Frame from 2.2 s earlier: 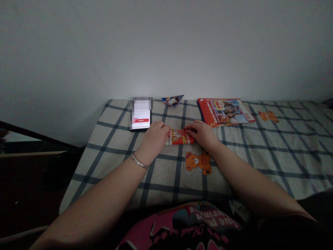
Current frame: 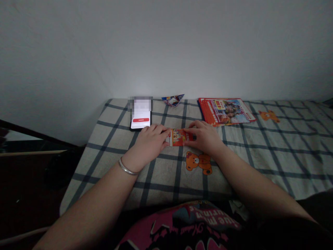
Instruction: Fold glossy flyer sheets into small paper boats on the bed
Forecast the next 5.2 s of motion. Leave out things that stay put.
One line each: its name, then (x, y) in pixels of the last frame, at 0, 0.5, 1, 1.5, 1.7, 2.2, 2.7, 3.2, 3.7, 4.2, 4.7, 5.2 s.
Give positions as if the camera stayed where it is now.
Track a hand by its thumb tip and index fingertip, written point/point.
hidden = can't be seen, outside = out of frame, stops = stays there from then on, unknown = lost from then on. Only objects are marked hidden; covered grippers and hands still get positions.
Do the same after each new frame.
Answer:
red printed flyer sheet: (180, 138) (180, 138) (179, 137) (179, 138) (179, 137) (179, 137) (178, 135) (179, 133) (179, 135) (180, 136) (180, 134) (178, 127)
left hand: (165, 142)/(170, 131) (167, 140)/(170, 132) (175, 142)/(170, 133) (167, 144)/(170, 131) (165, 142)/(170, 131) (171, 147)/(173, 134) (173, 145)/(172, 133) (174, 138)/(174, 138) (177, 137)/(175, 140) (176, 138)/(176, 140) (174, 135)/(171, 138) (167, 131)/(166, 132)
right hand: (183, 142)/(183, 130) (186, 143)/(183, 130) (178, 145)/(185, 131) (188, 143)/(185, 130) (190, 143)/(185, 130) (186, 145)/(182, 137) (183, 142)/(182, 142) (182, 140)/(183, 141) (183, 140)/(181, 139) (185, 139)/(183, 141) (191, 137)/(190, 139) (202, 130)/(200, 130)

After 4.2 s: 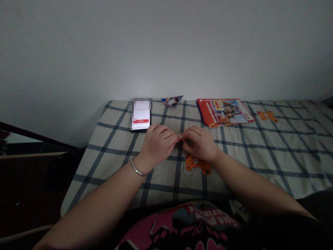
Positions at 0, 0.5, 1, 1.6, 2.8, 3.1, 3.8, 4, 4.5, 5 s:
red printed flyer sheet: (180, 137) (180, 135) (177, 128) (180, 136) (180, 132) (180, 129) (181, 132) stops
left hand: (176, 138)/(175, 141) (173, 136)/(171, 139) (167, 131)/(166, 133) (175, 138)/(177, 139) (169, 134)/(171, 130) (169, 135)/(170, 135) (169, 138)/(172, 128) (167, 136)/(171, 123) (172, 140)/(175, 138) (172, 141)/(173, 141)
right hand: (185, 140)/(183, 142) (191, 137)/(190, 139) (202, 131)/(199, 131) (186, 141)/(179, 136) (194, 132)/(189, 130) (193, 133)/(185, 131) (186, 140)/(183, 122) (186, 139)/(183, 118) (194, 134)/(191, 137) (191, 145)/(189, 140)

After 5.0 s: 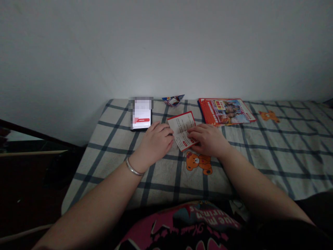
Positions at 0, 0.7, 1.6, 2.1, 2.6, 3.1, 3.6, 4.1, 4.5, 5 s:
left hand: (173, 141)/(174, 140) (173, 139)/(177, 135) (173, 145)/(178, 144) (175, 146)/(179, 145) (175, 144)/(178, 144) (174, 145)/(180, 142) (177, 146)/(184, 139) (178, 146)/(182, 141) (178, 145)/(182, 140) (176, 144)/(180, 142)
right hand: (192, 145)/(189, 139) (192, 142)/(187, 145) (191, 143)/(187, 145) (189, 136)/(189, 136) (187, 132)/(189, 134) (188, 131)/(190, 133) (191, 131)/(191, 132) (190, 129)/(191, 132) (189, 130)/(191, 130) (186, 134)/(187, 131)

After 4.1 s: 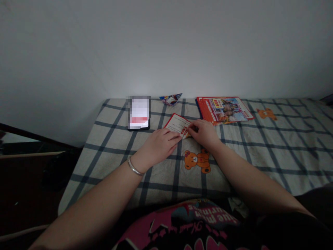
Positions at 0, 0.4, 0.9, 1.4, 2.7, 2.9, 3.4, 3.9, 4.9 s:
right hand: (188, 128)/(189, 131) (187, 129)/(189, 129) (184, 133)/(185, 130) (184, 133)/(185, 130) (185, 134)/(185, 130) (185, 135)/(186, 130) (193, 134)/(191, 129) (197, 133)/(191, 130) (189, 139)/(186, 132)

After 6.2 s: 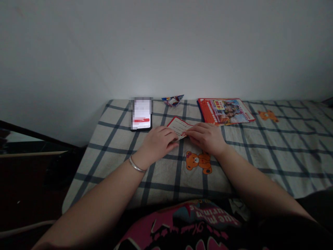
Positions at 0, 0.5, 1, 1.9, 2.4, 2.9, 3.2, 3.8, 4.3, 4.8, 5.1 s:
left hand: (178, 144)/(177, 140) (172, 132)/(171, 136) (172, 133)/(170, 124) (171, 138)/(175, 137) (169, 139)/(175, 133) (170, 138)/(176, 133) (171, 138)/(176, 132) (173, 141)/(176, 137) (175, 141)/(177, 138) (172, 139)/(176, 136) (176, 142)/(176, 138)
right hand: (190, 137)/(184, 135) (197, 126)/(196, 118) (188, 131)/(188, 128) (192, 131)/(188, 129) (196, 141)/(184, 138) (194, 141)/(183, 135) (185, 148)/(177, 147) (182, 136)/(185, 136) (182, 135)/(187, 135) stops

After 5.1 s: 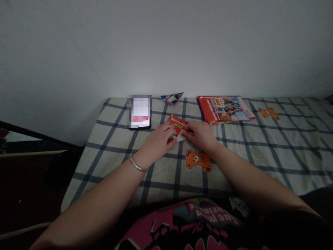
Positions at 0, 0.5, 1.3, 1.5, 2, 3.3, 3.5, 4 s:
left hand: (175, 140)/(176, 136) (175, 140)/(178, 133) (178, 141)/(184, 135) (179, 143)/(184, 135) (179, 154)/(183, 139) (181, 158)/(183, 145) (183, 160)/(183, 144) (182, 159)/(182, 146)
right hand: (182, 133)/(187, 133) (185, 131)/(188, 130) (187, 128)/(188, 129) (187, 128)/(188, 128) (190, 131)/(188, 131) (189, 144)/(185, 144) (188, 145)/(184, 144) (192, 137)/(193, 139)

